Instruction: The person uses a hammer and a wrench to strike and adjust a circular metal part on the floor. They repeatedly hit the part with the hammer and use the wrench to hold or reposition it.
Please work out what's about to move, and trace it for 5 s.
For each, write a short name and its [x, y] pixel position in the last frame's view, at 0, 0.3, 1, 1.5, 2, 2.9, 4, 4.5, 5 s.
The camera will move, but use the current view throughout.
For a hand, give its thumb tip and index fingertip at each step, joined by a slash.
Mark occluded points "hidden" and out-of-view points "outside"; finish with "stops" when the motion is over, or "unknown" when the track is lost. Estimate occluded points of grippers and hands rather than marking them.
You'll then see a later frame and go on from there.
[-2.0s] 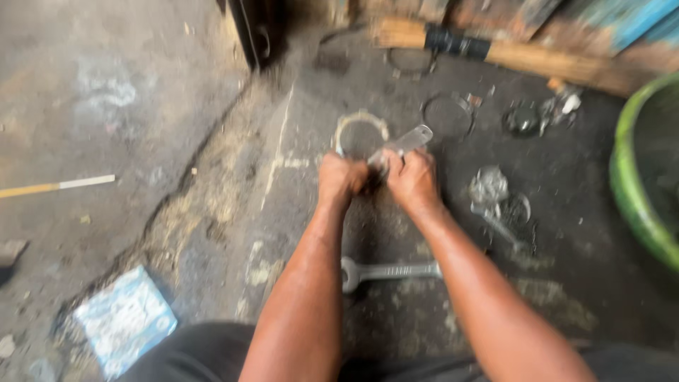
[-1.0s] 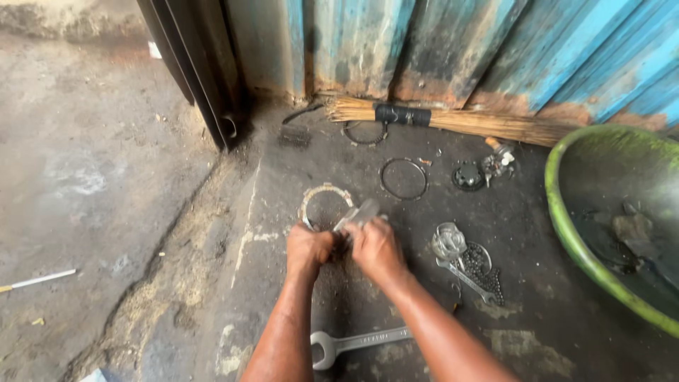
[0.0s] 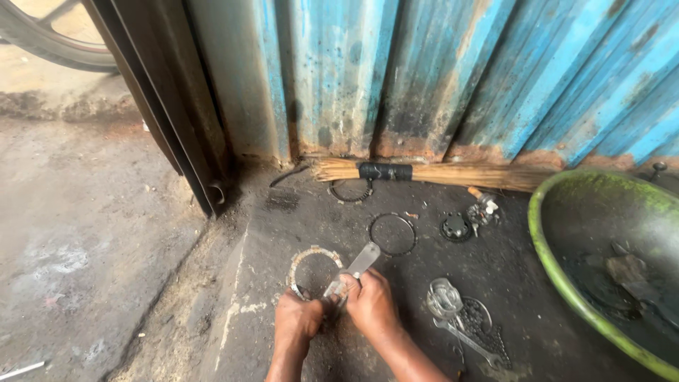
flat steel hacksaw blade: [355, 267] [353, 263] [359, 268] [374, 259] [366, 275] [382, 251] [361, 266] [373, 252] [380, 259]
hammer with black-wrapped wooden handle: [339, 295] [339, 295] [345, 292] [353, 288] [354, 288] [352, 278] [344, 285] [349, 285] [353, 293]
left hand: [331, 299]/[308, 302] [334, 294]/[315, 291] [334, 290]/[315, 291] [344, 290]/[317, 289] [343, 290]/[321, 286] [335, 281]/[318, 286] [339, 285]/[318, 294] [335, 287]/[320, 292] [335, 283]/[310, 272]
right hand: [344, 281]/[345, 286] [345, 278]/[346, 281] [348, 277]/[352, 280] [357, 273]/[362, 275] [355, 278]/[363, 283] [359, 267]/[366, 269] [348, 273]/[353, 274] [355, 268]/[361, 274] [355, 286]/[386, 268]

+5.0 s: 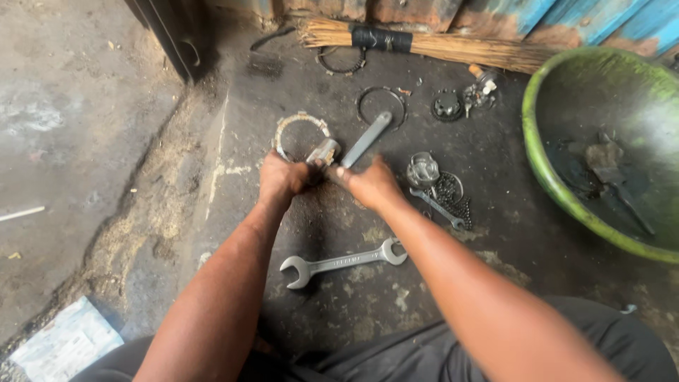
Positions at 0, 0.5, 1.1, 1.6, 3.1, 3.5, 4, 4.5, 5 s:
flat steel hacksaw blade: [366, 140] [358, 137] [358, 137] [358, 137] [358, 137] [358, 137] [358, 137] [366, 133] [373, 128]
hammer with black-wrapped wooden handle: [337, 175] [361, 183] [358, 174] [361, 174] [366, 177] [370, 177] [367, 181] stops
left hand: [319, 164]/[295, 153] [326, 152]/[287, 144] [323, 150]/[281, 143] [326, 147]/[283, 140] [333, 154]/[297, 143] [335, 147]/[298, 145] [336, 149]/[301, 145] [332, 151]/[298, 155] [327, 152]/[297, 155]
right hand: [339, 167]/[372, 152] outside outside outside outside outside [396, 143]/[396, 129] [371, 161]/[366, 147] [389, 128]/[384, 103]

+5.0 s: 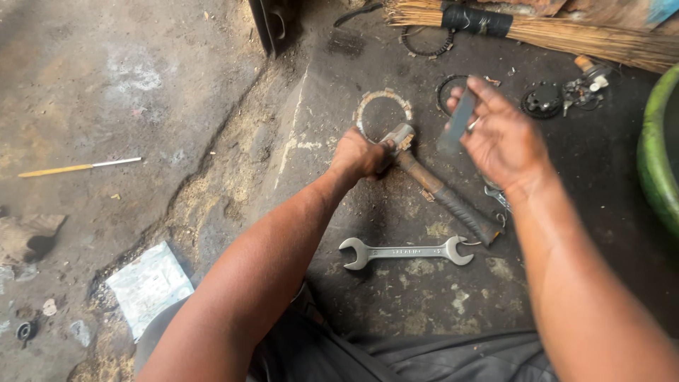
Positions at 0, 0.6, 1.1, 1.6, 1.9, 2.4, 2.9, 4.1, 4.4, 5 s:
flat steel hacksaw blade: [458, 120] [456, 130] [435, 135] [438, 127] [429, 134] [430, 124] [447, 115] [433, 111] [435, 109] [434, 115]
hammer with black-wrapped wooden handle: [429, 180] [420, 175] [408, 163] [404, 159] [402, 156] [404, 156] stops
left hand: [391, 143]/[357, 141] [393, 144]/[363, 144] [393, 146]/[367, 145] [393, 145]/[370, 141] [393, 143]/[370, 140] [397, 143]/[373, 139] [397, 142]/[377, 139] stops
right hand: [476, 121]/[474, 91] [422, 134]/[423, 138] [411, 141]/[414, 138] [415, 135]/[422, 138] [409, 139]/[416, 139] [411, 137]/[414, 135] [412, 134]/[418, 141] [413, 134]/[422, 142] [415, 134]/[423, 142] [410, 136]/[417, 142]

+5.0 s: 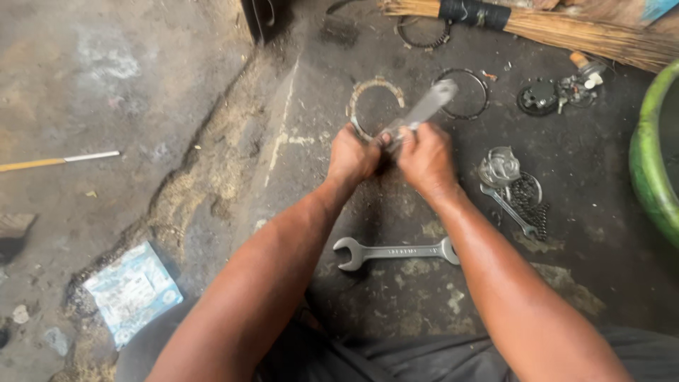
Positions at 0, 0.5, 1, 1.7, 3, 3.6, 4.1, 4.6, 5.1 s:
flat steel hacksaw blade: [424, 109] [425, 112] [413, 114] [423, 106] [444, 120] [409, 112] [417, 106] [418, 113] [426, 111]
hammer with black-wrapped wooden handle: [393, 146] [393, 144] [389, 144] [384, 153] [388, 159] [376, 149] [378, 148] [381, 146] [384, 144]
left hand: [386, 135]/[366, 130] [386, 134]/[365, 130] [385, 132]/[368, 128] [376, 138]/[365, 136] [357, 137]/[348, 141] [365, 138]/[321, 114] [373, 144]/[332, 87] [381, 142]/[341, 84] [382, 142]/[346, 77]
right hand: [400, 130]/[406, 137] [403, 133]/[408, 134] [398, 135]/[405, 141] [398, 134]/[403, 127] [399, 132]/[396, 132] [387, 131]/[391, 131] [388, 125]/[391, 126] [394, 130]/[395, 134] [398, 131]/[401, 136]

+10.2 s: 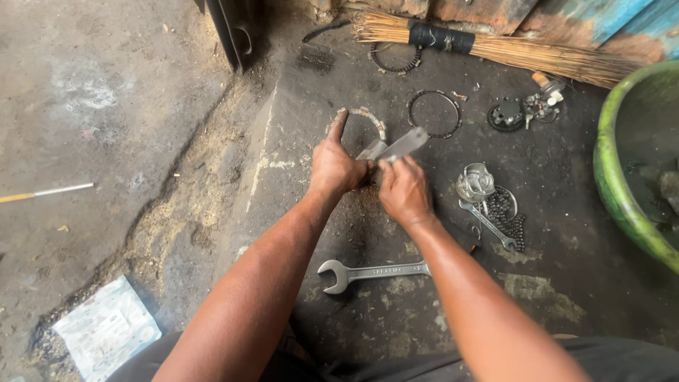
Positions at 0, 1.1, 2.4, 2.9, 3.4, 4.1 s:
flat steel hacksaw blade: [400, 147] [396, 153] [417, 142] [437, 145] [435, 144] [430, 139]
hammer with black-wrapped wooden handle: [375, 164] [374, 164] [377, 167] [390, 188] [389, 187] [384, 183]
left hand: [377, 162]/[337, 113] [372, 167]/[341, 113] [376, 163]/[343, 106] [351, 169]/[326, 104] [358, 168]/[344, 106] [364, 175]/[334, 111]
right hand: [387, 160]/[385, 165] [385, 163]/[386, 166] [390, 158]/[390, 158] [392, 157]/[393, 165] [392, 156]/[397, 155] [391, 154]/[395, 158]

